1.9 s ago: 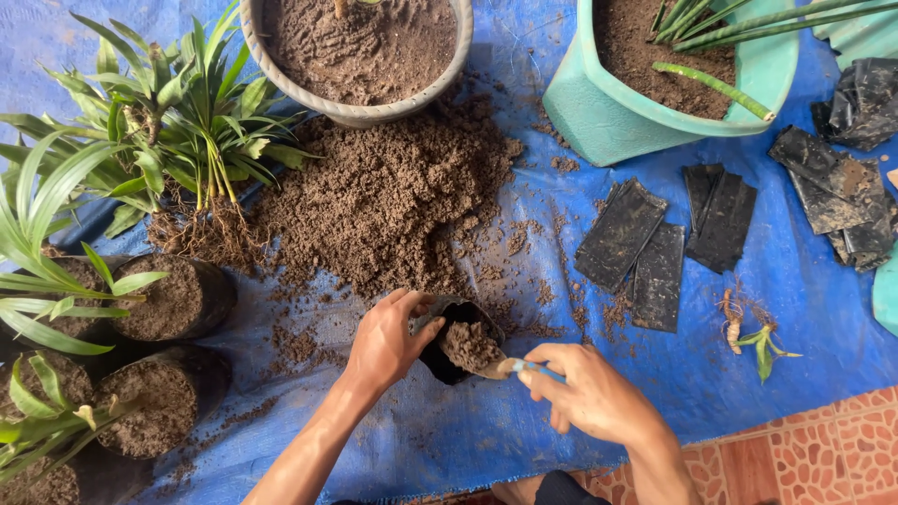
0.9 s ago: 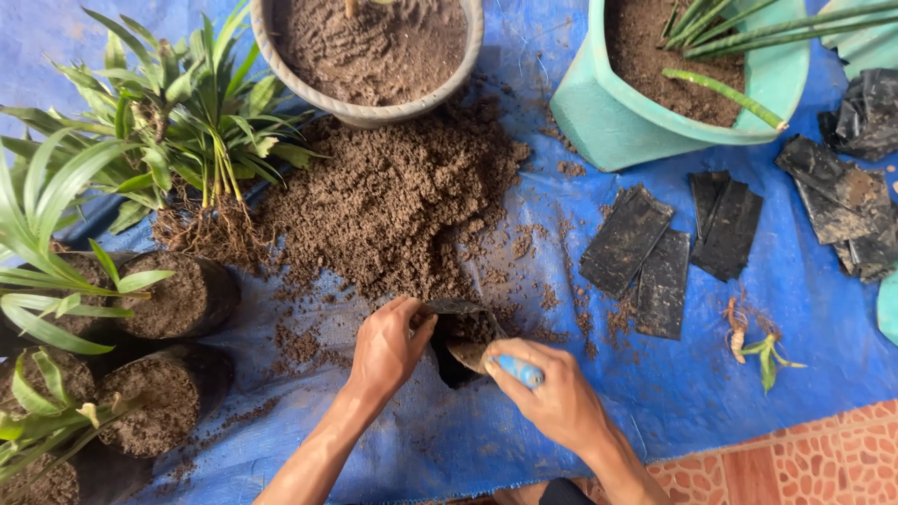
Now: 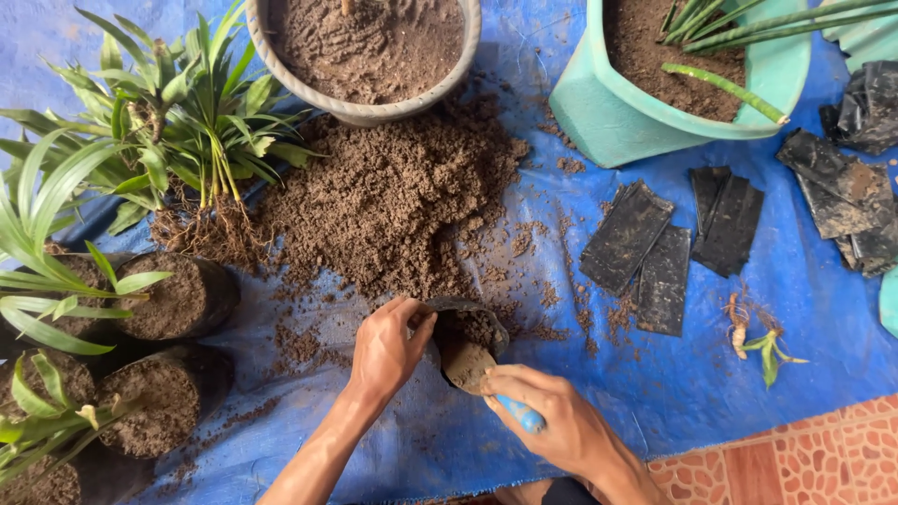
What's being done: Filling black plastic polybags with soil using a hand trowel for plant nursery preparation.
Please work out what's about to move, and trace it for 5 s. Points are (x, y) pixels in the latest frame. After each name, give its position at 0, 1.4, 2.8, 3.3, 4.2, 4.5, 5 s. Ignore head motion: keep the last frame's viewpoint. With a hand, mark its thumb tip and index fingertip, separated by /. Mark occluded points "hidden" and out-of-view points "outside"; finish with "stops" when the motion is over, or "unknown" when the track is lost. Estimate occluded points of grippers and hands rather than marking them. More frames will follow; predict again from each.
hand trowel with blue handle: (490, 386) (495, 390) (488, 365) (494, 371) (481, 383) (495, 368) (499, 369)
left hand: (428, 321)/(427, 316) (439, 316)/(439, 315) (407, 304)/(411, 289) (425, 323)/(416, 313) (421, 324)/(414, 316) (417, 325)/(413, 319) (405, 323)/(436, 333)
right hand: (493, 412)/(485, 387) (500, 416)/(488, 397) (491, 395)/(483, 375) (495, 400)/(491, 379) (490, 414)/(479, 388) (498, 396)/(490, 372) (503, 391)/(493, 375)

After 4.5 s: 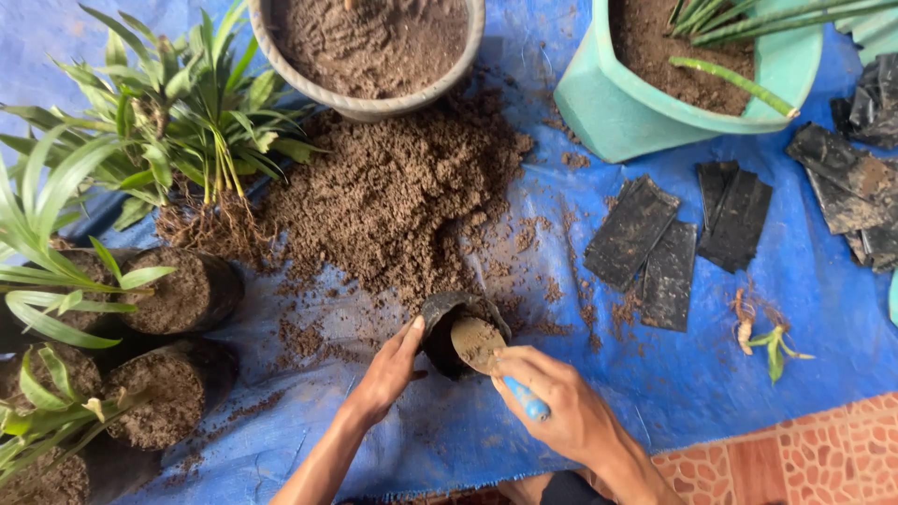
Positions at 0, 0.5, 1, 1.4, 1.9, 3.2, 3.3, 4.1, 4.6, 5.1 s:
hand trowel with blue handle: (497, 365) (501, 366) (482, 362) (488, 359) (489, 362) (496, 329) (495, 328) (495, 341) (490, 347) (503, 344)
left hand: (419, 322)/(416, 317) (407, 320)/(439, 330) (403, 324)/(435, 334) (401, 324)/(433, 332) (401, 324)/(427, 334) (414, 360)/(449, 375) (429, 360)/(452, 385) (468, 370)/(473, 402) (467, 382)/(472, 406) (450, 391)/(441, 378)
right hand: (500, 392)/(492, 369) (505, 388)/(495, 372) (488, 391)/(472, 373) (493, 390)/(481, 368) (492, 391)/(484, 367) (501, 346)/(496, 313) (496, 341)/(498, 326) (488, 354)/(497, 351) (482, 358)/(494, 357) (496, 376)/(491, 344)

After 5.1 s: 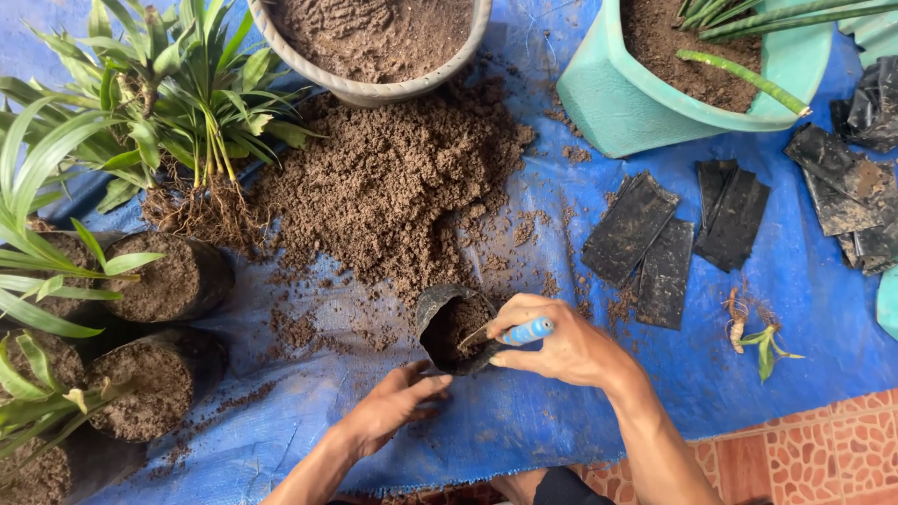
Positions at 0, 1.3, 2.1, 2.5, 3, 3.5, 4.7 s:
hand trowel with blue handle: (504, 335) (502, 320) (495, 323) (506, 323) (488, 354) (486, 382) (481, 365)
left hand: (447, 382)/(436, 368) (405, 329)/(434, 336) (402, 329)/(434, 337) (403, 331)/(435, 338) (399, 333)/(435, 340) (403, 332)/(428, 337) (402, 335)/(427, 348)
right hand: (496, 368)/(491, 335) (498, 329)/(504, 322) (484, 326)/(495, 319) (500, 320)/(508, 315) (485, 373)/(489, 351) (477, 404)/(476, 396) (474, 385)/(474, 377)

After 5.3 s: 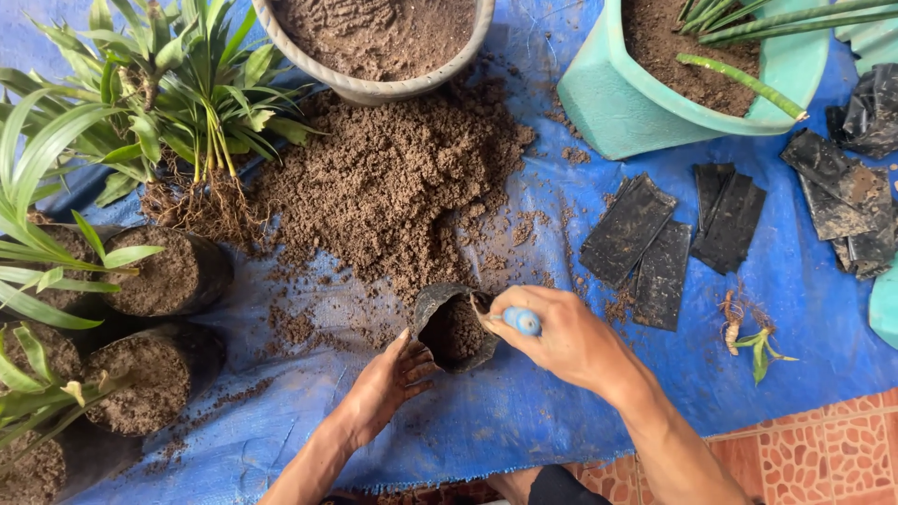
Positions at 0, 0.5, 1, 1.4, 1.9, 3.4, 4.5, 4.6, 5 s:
hand trowel with blue handle: (502, 317) (467, 321) (455, 312) (478, 293) (478, 307) (492, 328) (519, 346) (510, 349) (500, 368)
left hand: (405, 330)/(430, 341) (407, 332)/(436, 343) (406, 332)/(436, 344) (406, 332)/(432, 344) (406, 331)/(442, 356) (438, 366)/(442, 390) stops
right hand: (492, 328)/(497, 321) (460, 335)/(472, 324) (446, 331)/(461, 319) (458, 293)/(495, 301) (458, 306)/(490, 316) (489, 346)/(493, 333) (518, 361)/(527, 340) (507, 365)/(514, 347) (494, 379)/(493, 364)

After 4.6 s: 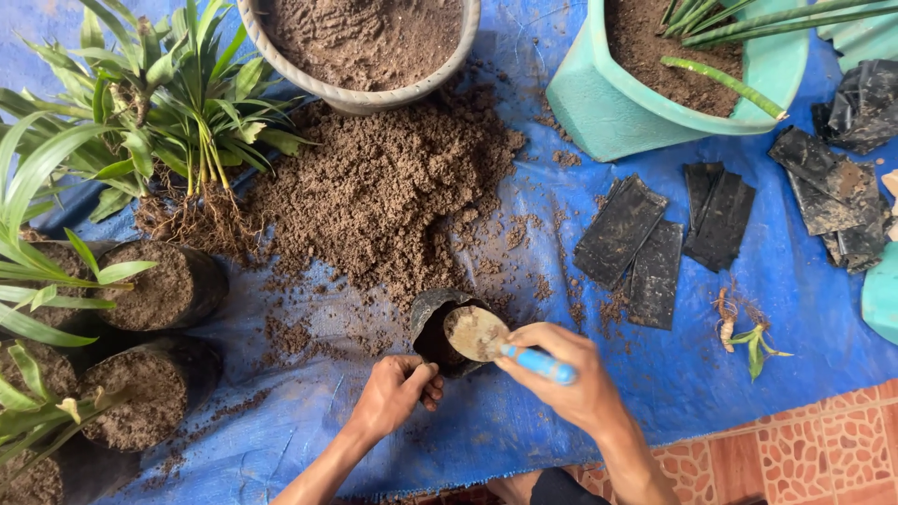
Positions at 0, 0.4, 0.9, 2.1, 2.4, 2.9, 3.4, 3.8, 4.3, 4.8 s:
hand trowel with blue handle: (505, 349) (496, 369) (483, 356) (492, 372) (493, 378) (489, 373) (491, 365) (489, 358) (502, 371) (506, 358)
left hand: (433, 369)/(439, 391) (433, 367)/(438, 392) (434, 368)/(439, 392) (431, 371)/(439, 392) (430, 370)/(437, 390) (431, 369)/(438, 391) (430, 370)/(437, 392) (430, 369)/(437, 393) (386, 332)/(406, 341) (393, 328)/(436, 349)
right hand: (503, 366)/(509, 348) (490, 380)/(489, 365) (474, 370)/(472, 354) (487, 391)/(485, 376) (486, 394)/(484, 381) (484, 386)/(486, 378) (486, 378)/(491, 372) (482, 369)/(485, 361) (500, 387)/(500, 366) (503, 378)/(495, 359)

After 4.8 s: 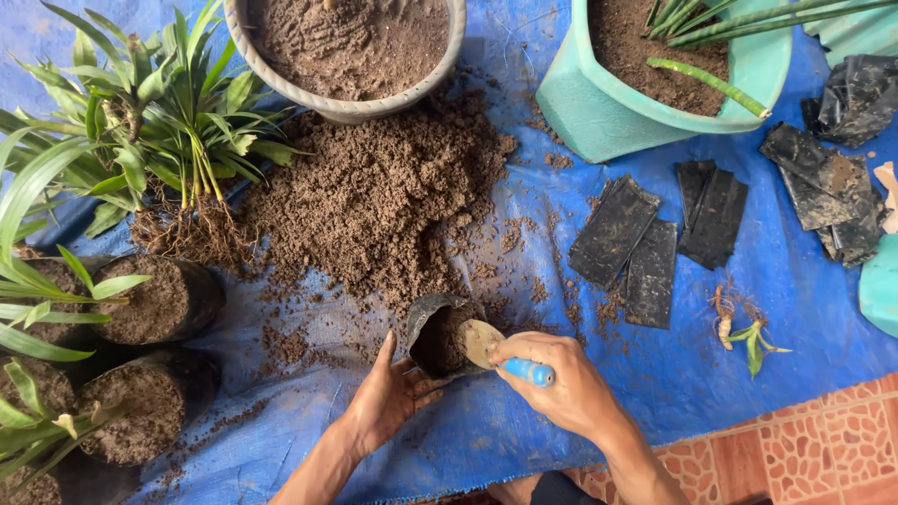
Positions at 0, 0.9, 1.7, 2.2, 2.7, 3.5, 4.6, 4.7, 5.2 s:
hand trowel with blue handle: (501, 358) (474, 355) (497, 352) (520, 216) (484, 200) (490, 217) (513, 354) (496, 340) (488, 346)
left hand: (389, 332)/(433, 351) (394, 327)/(416, 331) (407, 333)/(403, 326) (409, 332)/(400, 323) (409, 333)/(400, 325) (407, 334)/(399, 326) (404, 332)/(399, 328) (401, 329)/(398, 328) (396, 327)/(398, 325)
right hand: (498, 378)/(490, 360) (471, 377)/(466, 356) (530, 379)/(537, 381) (534, 236)/(543, 226) (487, 210)/(496, 211) (500, 238)/(500, 228) (533, 369)/(533, 355) (515, 358)/(512, 346) (483, 367)/(479, 338)

